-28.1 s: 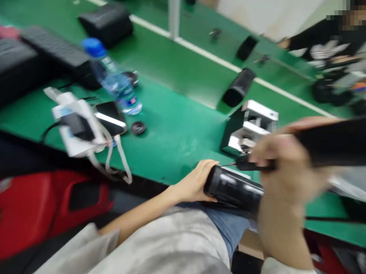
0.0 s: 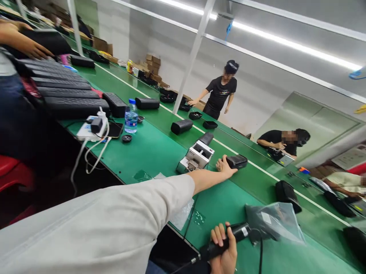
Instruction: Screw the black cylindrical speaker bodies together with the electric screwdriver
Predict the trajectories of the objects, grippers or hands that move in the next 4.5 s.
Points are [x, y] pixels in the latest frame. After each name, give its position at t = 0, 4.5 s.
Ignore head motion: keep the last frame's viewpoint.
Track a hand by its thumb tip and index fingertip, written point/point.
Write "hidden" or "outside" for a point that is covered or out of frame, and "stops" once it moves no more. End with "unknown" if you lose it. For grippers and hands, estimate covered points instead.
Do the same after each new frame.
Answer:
black cylindrical speaker body: [236, 161] [177, 200]
left hand: [236, 164]/[228, 158] [152, 206]/[180, 184]

